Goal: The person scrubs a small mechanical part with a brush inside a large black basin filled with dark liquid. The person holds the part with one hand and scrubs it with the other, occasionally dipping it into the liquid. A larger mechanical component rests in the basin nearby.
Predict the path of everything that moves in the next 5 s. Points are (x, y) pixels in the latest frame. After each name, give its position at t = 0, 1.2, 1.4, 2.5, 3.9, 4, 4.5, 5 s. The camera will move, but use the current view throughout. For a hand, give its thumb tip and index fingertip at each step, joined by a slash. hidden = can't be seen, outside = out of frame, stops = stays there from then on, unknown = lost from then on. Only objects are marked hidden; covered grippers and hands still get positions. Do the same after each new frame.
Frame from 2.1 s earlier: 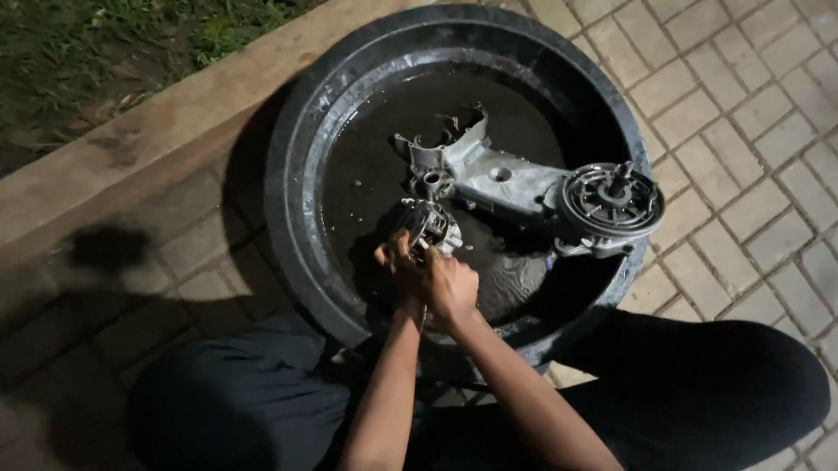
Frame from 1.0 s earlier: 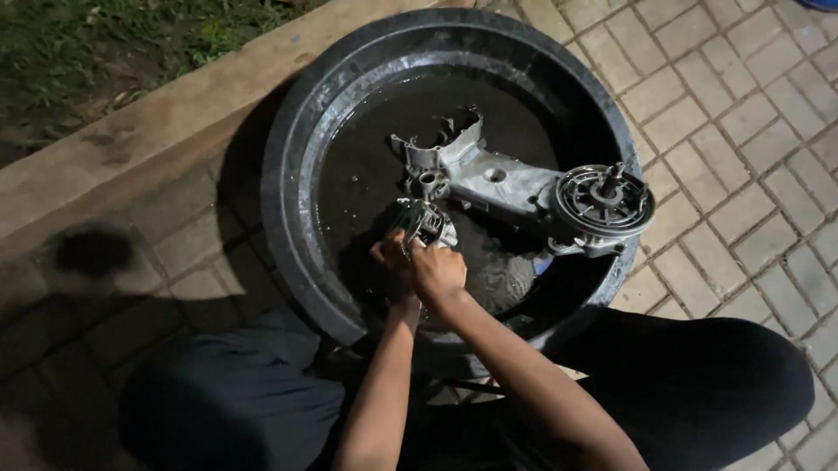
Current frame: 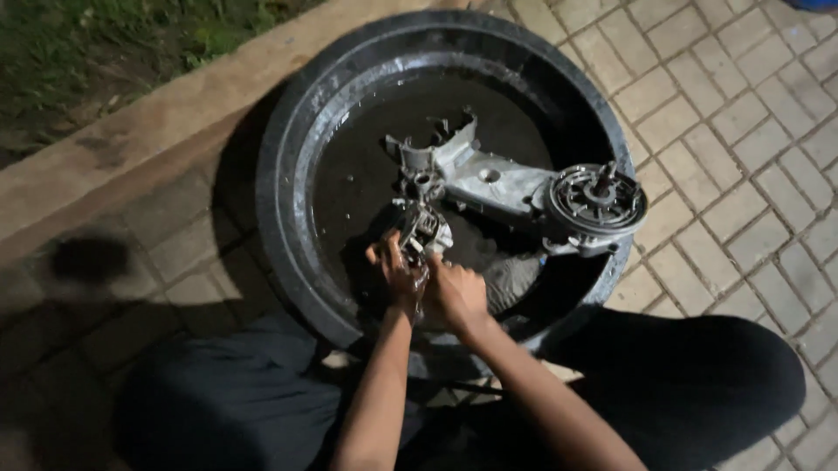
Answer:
small scrubbing brush: hidden (482, 240) (472, 261) (453, 249) (452, 262) (454, 256) (447, 248) (458, 263)
left hand: (414, 249)/(400, 229) (442, 250)/(403, 229) (446, 252)/(406, 224) (433, 254)/(411, 222) (437, 266)/(410, 225) stops
right hand: (436, 288)/(431, 265) (472, 251)/(467, 260) (473, 272)/(469, 274) (470, 264)/(455, 253) (460, 275)/(461, 267) (464, 265)/(464, 263) (473, 272)/(458, 248) (478, 288)/(466, 274)

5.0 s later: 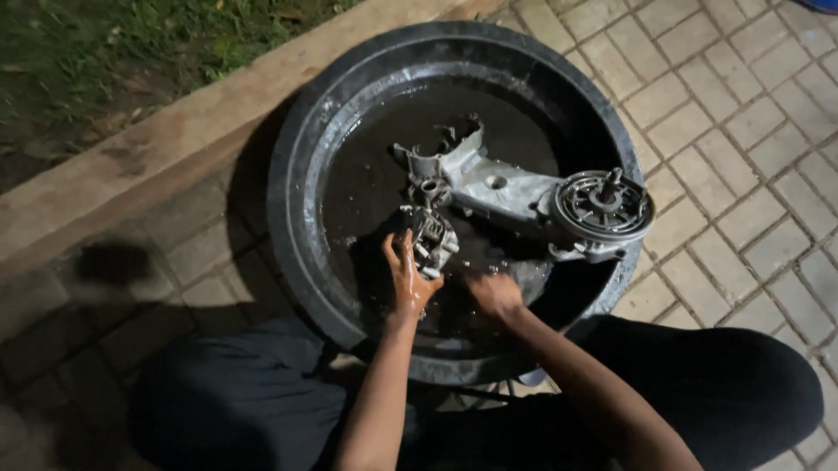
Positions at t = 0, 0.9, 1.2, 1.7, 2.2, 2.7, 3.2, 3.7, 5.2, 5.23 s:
small scrubbing brush: (461, 270) (457, 269) (456, 281) (454, 271) (444, 262) (445, 259) (440, 258) (428, 252) hidden hidden
left hand: (440, 277)/(410, 231) (432, 281)/(409, 228) (435, 284)/(408, 229) (437, 280)/(409, 227) (432, 281)/(409, 228) (425, 272)/(409, 231) (419, 272)/(411, 232) (422, 273)/(409, 230) (446, 279)/(413, 234) (445, 280)/(413, 234)
right hand: (481, 294)/(469, 280) (477, 286)/(467, 264) (476, 293)/(467, 280) (478, 288)/(469, 268) (464, 283)/(454, 262) (444, 262)/(450, 268) (439, 260)/(437, 271) (428, 255)/(430, 276) (474, 289)/(475, 287) (474, 288)/(475, 286)

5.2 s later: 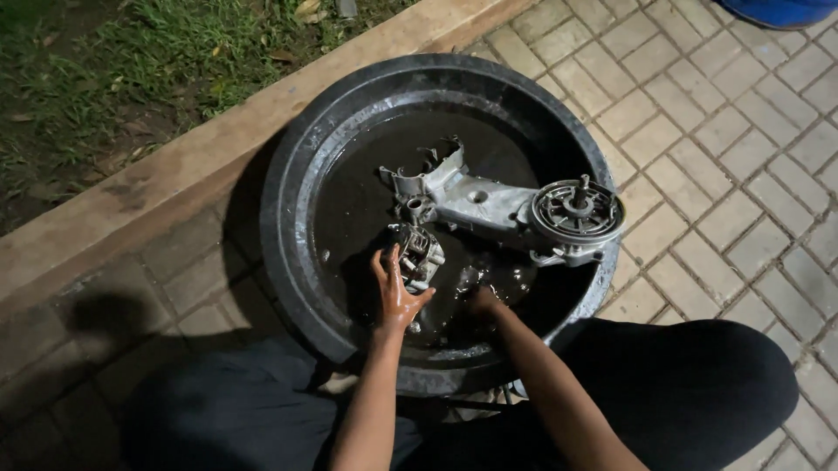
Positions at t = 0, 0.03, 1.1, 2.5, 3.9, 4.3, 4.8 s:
small scrubbing brush: hidden hidden (425, 288) (456, 273) (453, 285) (448, 283) (442, 279)
right hand: (467, 303)/(468, 302) (466, 303)/(468, 301) (432, 292)/(438, 307) (465, 287)/(463, 284) (462, 298)/(460, 294) (425, 332)/(421, 314) (448, 287)/(443, 275)

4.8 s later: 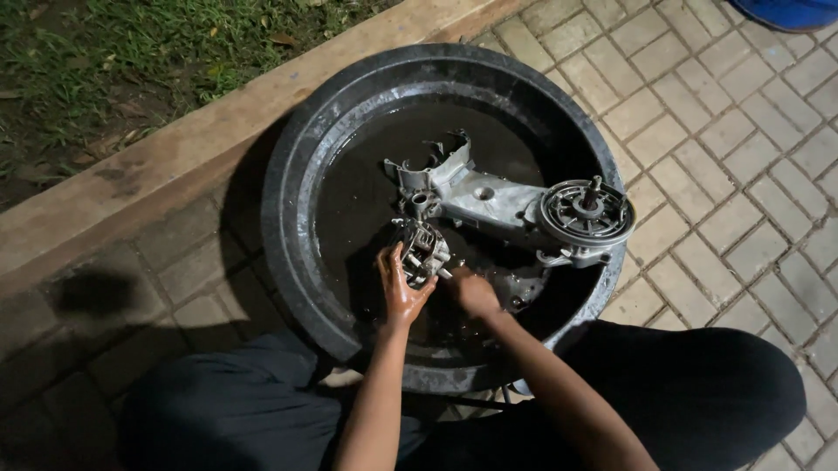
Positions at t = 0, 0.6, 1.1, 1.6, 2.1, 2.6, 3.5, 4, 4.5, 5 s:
left hand: (436, 277)/(403, 245) (436, 275)/(401, 246) (437, 274)/(404, 242) (432, 271)/(400, 245) (426, 263)/(395, 240) (432, 275)/(404, 247) stops
right hand: (452, 282)/(446, 270) (475, 281)/(470, 281) (471, 286)/(482, 281) (448, 295)/(454, 287) (514, 271)/(516, 271) (500, 275)/(512, 272) (476, 248)/(473, 261) (498, 245)/(484, 254) (494, 305)/(493, 302) (466, 292)/(470, 293)

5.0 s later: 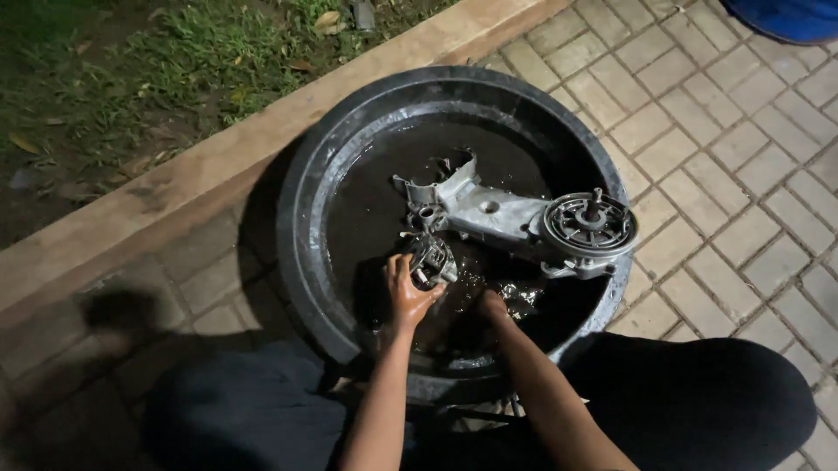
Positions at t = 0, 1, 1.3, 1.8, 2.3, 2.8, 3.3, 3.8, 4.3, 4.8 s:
small scrubbing brush: hidden (464, 267) (452, 259) (432, 245) (430, 242) (429, 242) (427, 240) hidden hidden hidden
right hand: (476, 304)/(480, 306) (473, 286)/(476, 282) (460, 273)/(464, 266) (445, 259)/(447, 264) (447, 263)/(444, 262) (441, 253)/(441, 257) (440, 256)/(438, 255) (437, 262)/(436, 259) (486, 308)/(490, 309) (469, 321)/(473, 325)

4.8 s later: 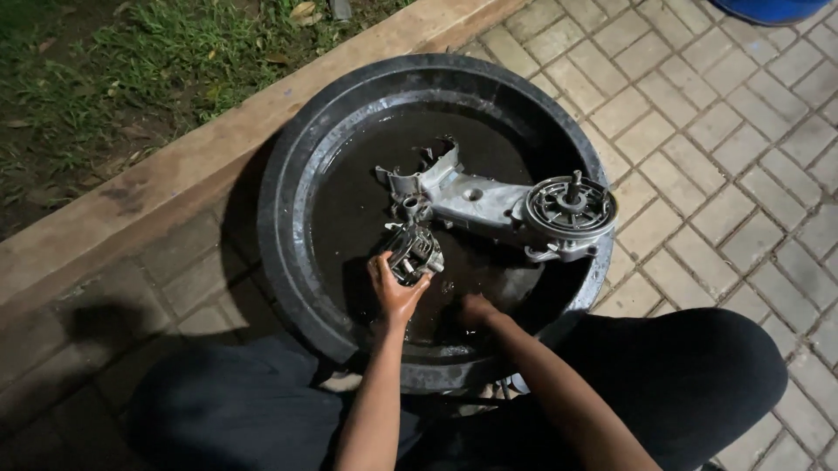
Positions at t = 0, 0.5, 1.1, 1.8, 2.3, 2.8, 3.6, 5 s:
small scrubbing brush: hidden (420, 240) (435, 231) (449, 249) (453, 296) hidden hidden hidden
left hand: (431, 275)/(394, 253) (430, 270)/(391, 251) (427, 273)/(389, 251) (423, 278)/(393, 256) (433, 279)/(388, 250) (428, 281)/(397, 252) (416, 236)/(401, 234) (389, 256)/(382, 242)
right hand: (458, 310)/(462, 314) (421, 243)/(418, 240) (436, 239)/(433, 229) (451, 257)/(450, 247) (456, 288)/(459, 284) (427, 313)/(432, 318) (433, 262)/(426, 255) (446, 281)/(452, 286)

